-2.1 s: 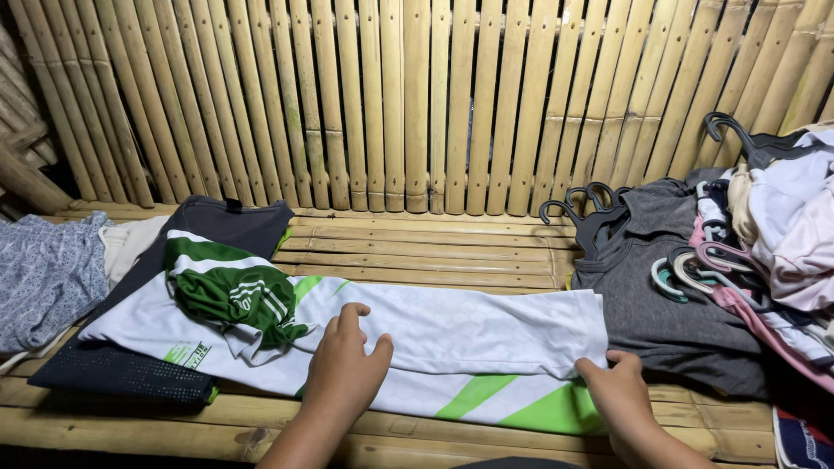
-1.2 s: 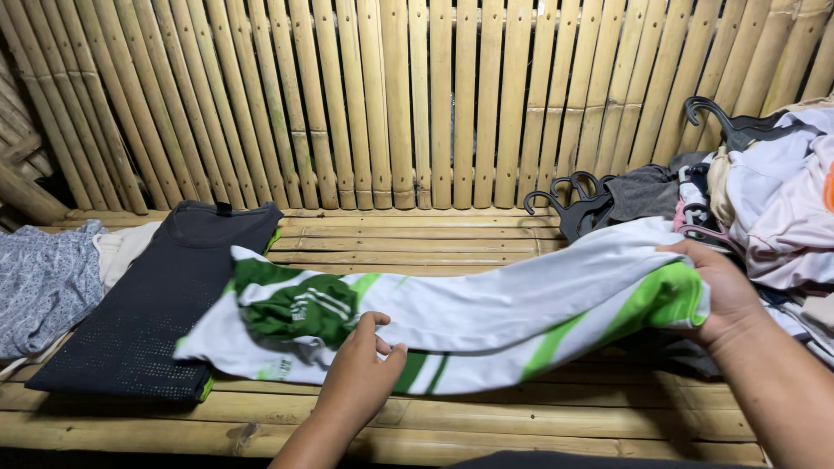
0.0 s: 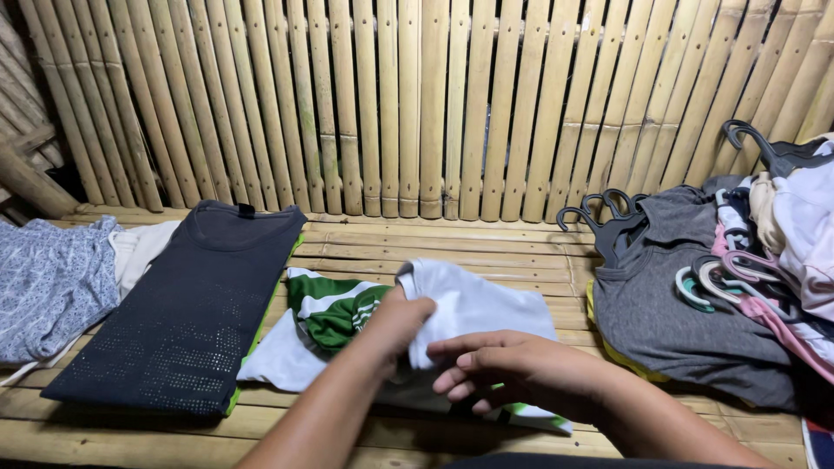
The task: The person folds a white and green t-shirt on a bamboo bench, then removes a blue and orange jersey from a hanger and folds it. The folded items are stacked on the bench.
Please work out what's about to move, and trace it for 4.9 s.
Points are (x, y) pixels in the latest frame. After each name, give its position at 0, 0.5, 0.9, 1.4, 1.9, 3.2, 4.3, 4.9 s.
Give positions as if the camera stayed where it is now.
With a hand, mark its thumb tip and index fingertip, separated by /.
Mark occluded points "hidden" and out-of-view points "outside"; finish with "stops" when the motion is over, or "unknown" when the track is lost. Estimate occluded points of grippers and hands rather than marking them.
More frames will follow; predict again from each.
white and green t-shirt: (430, 332) (381, 342) (381, 342) (377, 331) (380, 266) (401, 319) (401, 310) (398, 318)
left hand: (432, 305)/(440, 294) (280, 296)/(258, 277) (318, 324)/(296, 291) (354, 314)/(348, 333) (367, 239)/(390, 253) (368, 293)/(358, 280) (373, 259)/(369, 255) (339, 347)/(332, 336)
right hand: (468, 361)/(435, 355) (473, 334)/(450, 334) (497, 332)/(501, 336) (447, 294)/(443, 298) (334, 343)/(305, 305) (459, 282)/(472, 276) (449, 267)/(451, 270) (437, 357)/(436, 363)

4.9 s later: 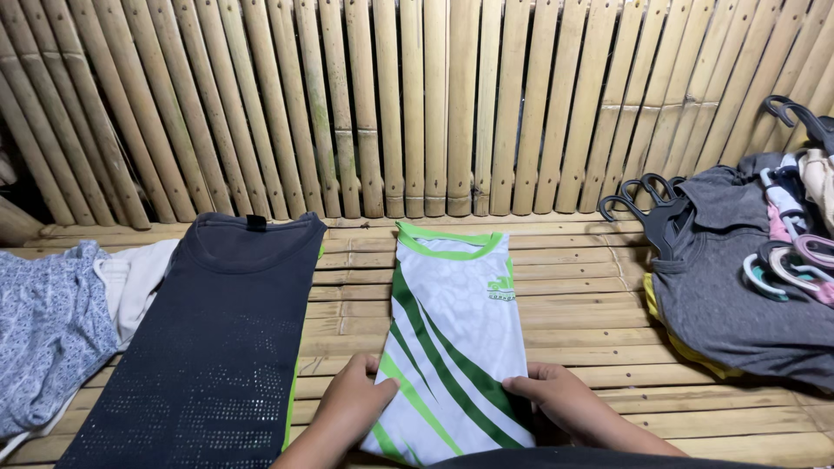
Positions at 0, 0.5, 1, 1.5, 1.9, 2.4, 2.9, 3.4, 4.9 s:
white and green t-shirt: (453, 341) (457, 357) (454, 365) (466, 360) (457, 352) (454, 340) (456, 346) (467, 360) (175, 366)
left hand: (394, 383)/(379, 369) (378, 418)/(360, 423) (376, 428)/(360, 427) (405, 369)/(391, 372) (420, 310)/(406, 327) (420, 274)/(423, 288) (419, 279)/(422, 287) (439, 304)/(436, 288) (106, 360)/(144, 346)
right hand: (507, 382)/(501, 387) (523, 419)/(518, 426) (531, 422)/(535, 417) (522, 345)/(523, 342) (518, 290)/(509, 303) (516, 259)/(509, 275) (494, 284)/(481, 284) (499, 286)/(475, 302) (225, 263)/(219, 272)

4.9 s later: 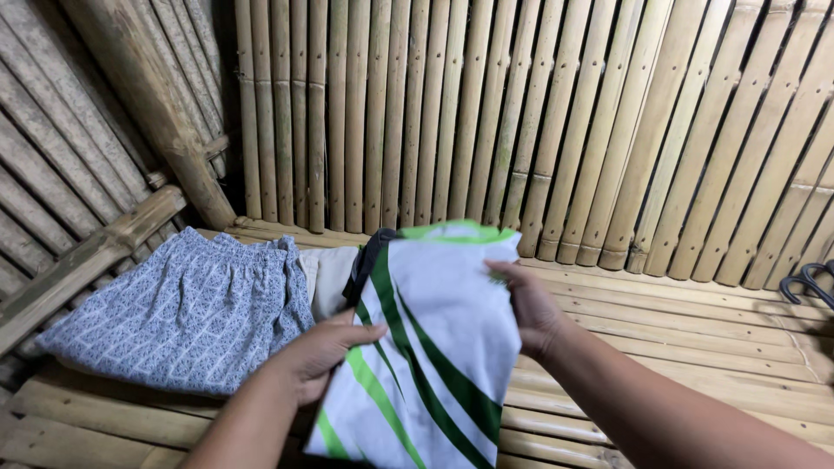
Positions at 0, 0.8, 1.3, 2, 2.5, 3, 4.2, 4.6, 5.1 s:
white and green t-shirt: (427, 345) (433, 337) (430, 330) (421, 335) (411, 341) (422, 337) (491, 317) stops
left hand: (385, 327)/(395, 322) (410, 239)/(419, 248) (394, 240)/(370, 211) (364, 377)/(374, 357) (331, 372)/(330, 334) (451, 364)/(435, 308) outside/(760, 463) outside/(833, 441) outside
right hand: (486, 263)/(459, 270) (470, 247)/(455, 259) (468, 249)/(460, 262) (461, 395)/(454, 383) (464, 438)/(458, 428) outside outside outside outside

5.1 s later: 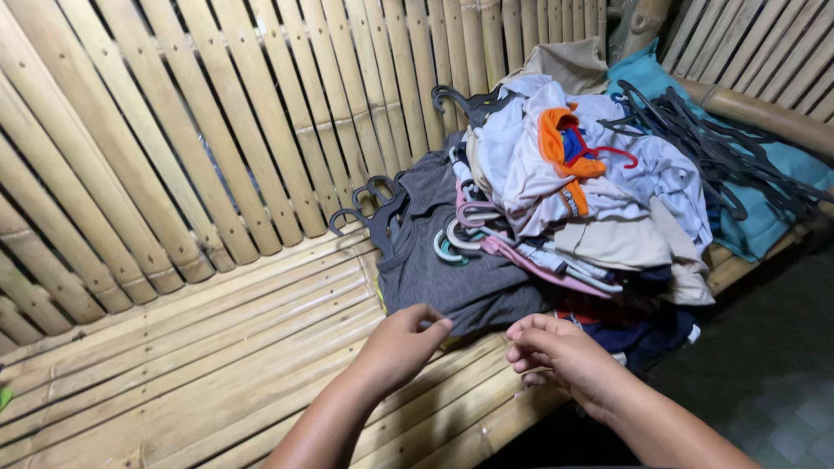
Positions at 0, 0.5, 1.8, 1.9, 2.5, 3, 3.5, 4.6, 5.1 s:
blue and orange jersey: (580, 169) (580, 169) (500, 156) (479, 154) (305, 310) (267, 393) (288, 382) (247, 434) (330, 379)
red plastic hanger: (589, 151) (589, 151) (346, 62) (308, 59) (150, 135) (341, 244) (385, 205) (102, 286) (466, 136)
left hand: (447, 325)/(440, 329) (522, 205)/(504, 206) (336, 166)/(352, 184) (297, 174)/(316, 188) (100, 300)/(139, 310) (173, 355)/(159, 368) (97, 441)/(81, 464) outside (403, 274)/(406, 274)
right hand: (515, 334)/(512, 340) (564, 213)/(555, 209) (586, 182)/(582, 173) (591, 180)/(582, 177) (399, 332)/(395, 351) (294, 245)/(290, 268) (369, 181)/(376, 202) (298, 426)/(277, 346) (470, 203)/(445, 222)

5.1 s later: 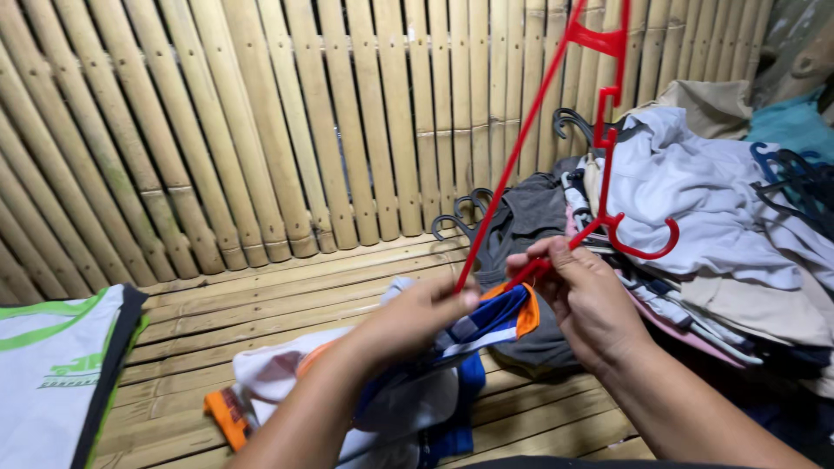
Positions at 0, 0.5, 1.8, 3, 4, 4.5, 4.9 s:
blue and orange jersey: (391, 384) (484, 341) (571, 307) (532, 301) (540, 327) (442, 278) (468, 348)
red plastic hanger: (567, 169) (698, 161) (701, 151) (826, 183) outside hidden hidden
left hand: (481, 300)/(482, 299) (494, 282)/(490, 285) (655, 265)/(630, 262) (709, 214)/(721, 240) (548, 329)/(525, 302) (316, 163)/(345, 146) (414, 309)/(416, 313)
right hand: (561, 240)/(531, 255) (693, 204)/(668, 211) (690, 173)/(694, 165) (824, 211)/(794, 212) (657, 283)/(646, 314) (551, 380)/(510, 363) (527, 276)/(489, 252)

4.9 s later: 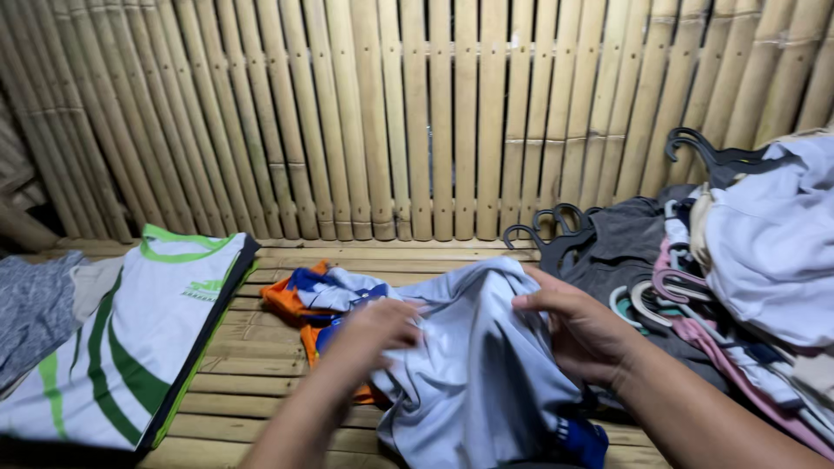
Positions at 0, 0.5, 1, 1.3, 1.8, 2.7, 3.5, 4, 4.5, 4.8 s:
blue and orange jersey: (450, 358) (421, 356) (425, 355) (440, 349) (415, 328) (399, 326) (432, 358) (429, 382) (432, 356) (465, 322)
left hand: (411, 308)/(420, 312) (384, 263)/(411, 269) (426, 286)/(446, 315) (359, 272)/(387, 287) (272, 272)/(228, 220) (400, 350)/(401, 308) (393, 360)/(371, 319) (377, 267)/(379, 276) (351, 233)/(369, 234) (417, 304)/(390, 252)
right hand: (517, 302)/(494, 270) (463, 322)/(433, 293) (468, 299)/(461, 299) (546, 259)/(530, 263) (559, 236)/(570, 217) (458, 183)/(454, 192) (459, 400)/(432, 346) (418, 354)/(406, 322) (450, 252)/(438, 262) (464, 195)/(437, 215)

